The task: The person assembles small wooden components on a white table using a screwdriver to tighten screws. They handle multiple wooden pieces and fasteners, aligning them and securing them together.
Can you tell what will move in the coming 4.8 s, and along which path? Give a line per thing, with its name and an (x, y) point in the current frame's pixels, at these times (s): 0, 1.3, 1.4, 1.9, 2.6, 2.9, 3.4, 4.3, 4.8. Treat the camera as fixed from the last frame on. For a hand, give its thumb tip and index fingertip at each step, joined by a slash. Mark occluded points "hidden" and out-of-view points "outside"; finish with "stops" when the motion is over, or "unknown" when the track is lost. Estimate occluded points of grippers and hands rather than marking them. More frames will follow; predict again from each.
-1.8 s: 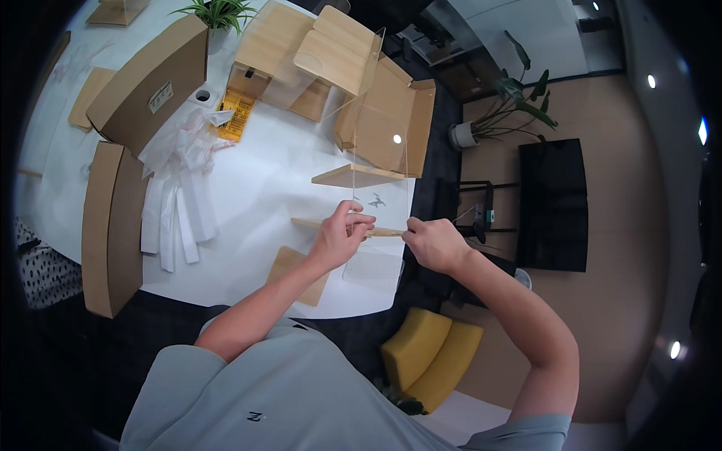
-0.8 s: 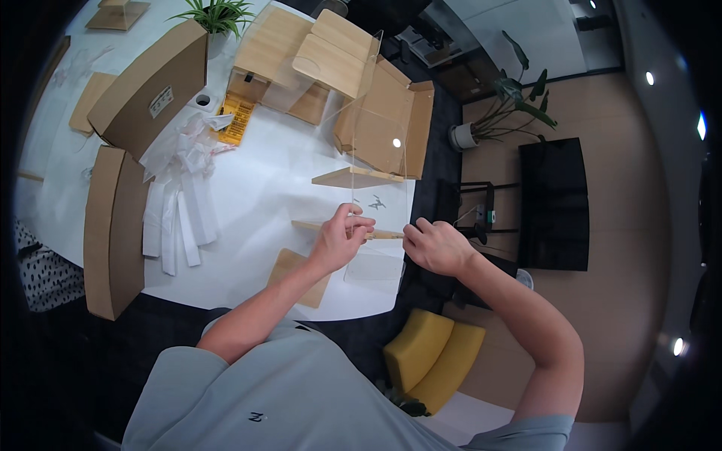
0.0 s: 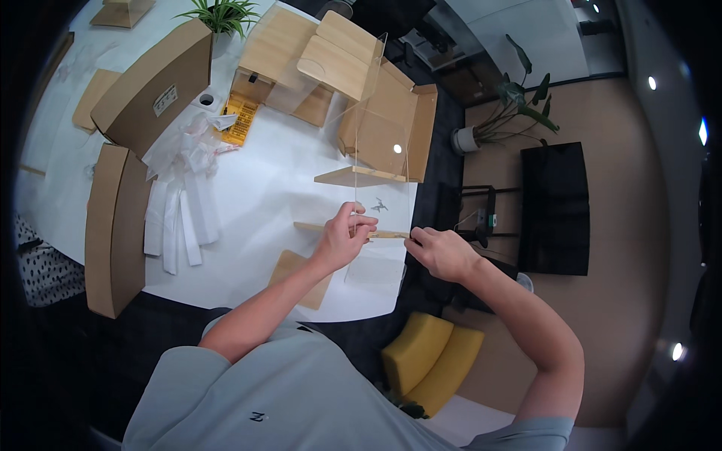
right hand: (422, 253)/(417, 244) (415, 245)/(410, 239) (415, 245)/(410, 239) (417, 246)/(414, 241) (399, 246)/(391, 243) (398, 246)/(391, 244) (397, 248)/(393, 245) (397, 234)/(392, 233) (397, 242)/(393, 238)

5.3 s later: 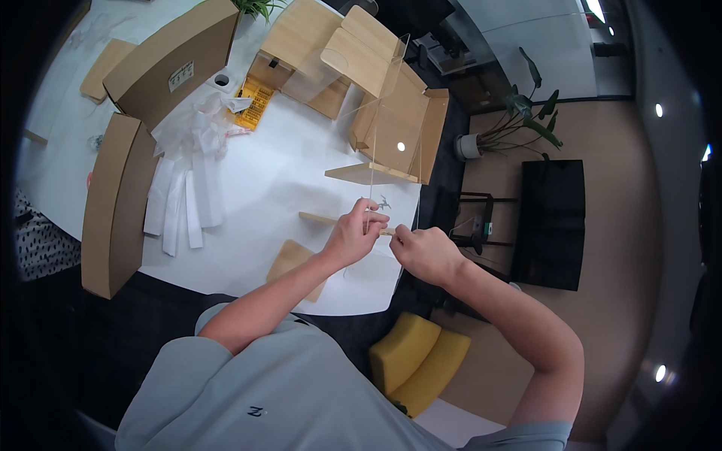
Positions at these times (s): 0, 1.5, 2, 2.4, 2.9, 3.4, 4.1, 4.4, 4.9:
black-handled screwdriver: hidden (396, 245) (375, 226) (374, 228) (378, 235) stops
small metal hex key: hidden (372, 230) (372, 230) (372, 230) (370, 227) (368, 271) (432, 256) (424, 242) (412, 238)
clear acrylic panel with wooden shelves: (393, 200) (389, 203) (364, 193) (367, 194) (374, 197) (380, 198) (387, 201) stops
left hand: (376, 222)/(374, 210) (360, 222)/(359, 209) (346, 222)/(342, 205) (348, 222)/(345, 207) (355, 220)/(349, 207) (359, 217)/(355, 205) (371, 219)/(368, 211) stops
right hand: (405, 249)/(407, 246) (392, 246)/(389, 246) (367, 229)/(371, 227) (355, 235)/(358, 234) (365, 232)/(364, 230) (367, 269)/(361, 267) (430, 256)/(435, 261) (422, 241)/(427, 244) (415, 241)/(419, 241)

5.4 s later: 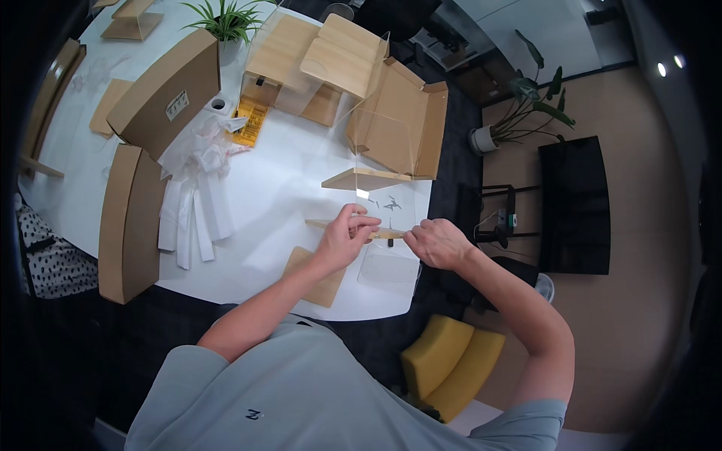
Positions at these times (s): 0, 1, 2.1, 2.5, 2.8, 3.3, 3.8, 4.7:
small metal hex key: (402, 236) (406, 230) hidden hidden (389, 219) (412, 221) stops
clear acrylic panel with wooden shelves: (382, 203) (383, 198) (383, 200) (384, 193) stops
left hand: (369, 227)/(366, 215) (371, 218)/(366, 212) (373, 223)/(368, 214) (372, 213)/(369, 204) stops
right hand: (412, 242)/(417, 240) (412, 231)/(414, 239) (394, 242)/(399, 239) (389, 226)/(391, 234) (397, 212)/(402, 225) (421, 227)/(425, 229) (420, 231)/(422, 228) (418, 224)/(425, 227)

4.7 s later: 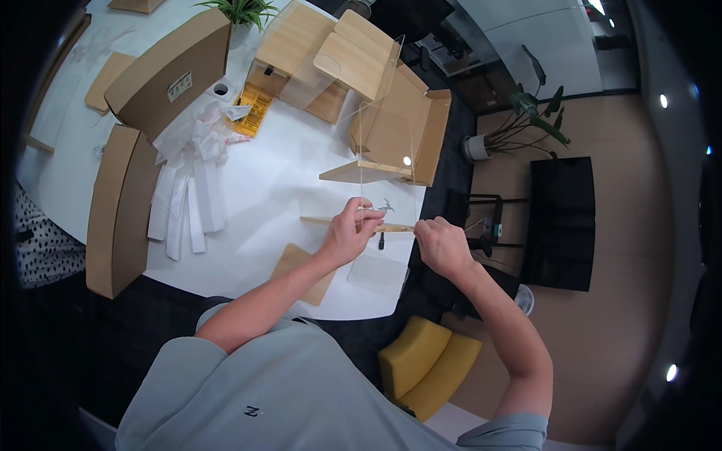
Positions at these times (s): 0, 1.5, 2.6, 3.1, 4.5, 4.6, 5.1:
right hand: (418, 232)/(424, 236) (421, 230)/(416, 239) (419, 243)/(420, 241) (416, 244)/(421, 241) (417, 247)/(420, 249) (411, 245)/(413, 246) (397, 246)/(399, 245)

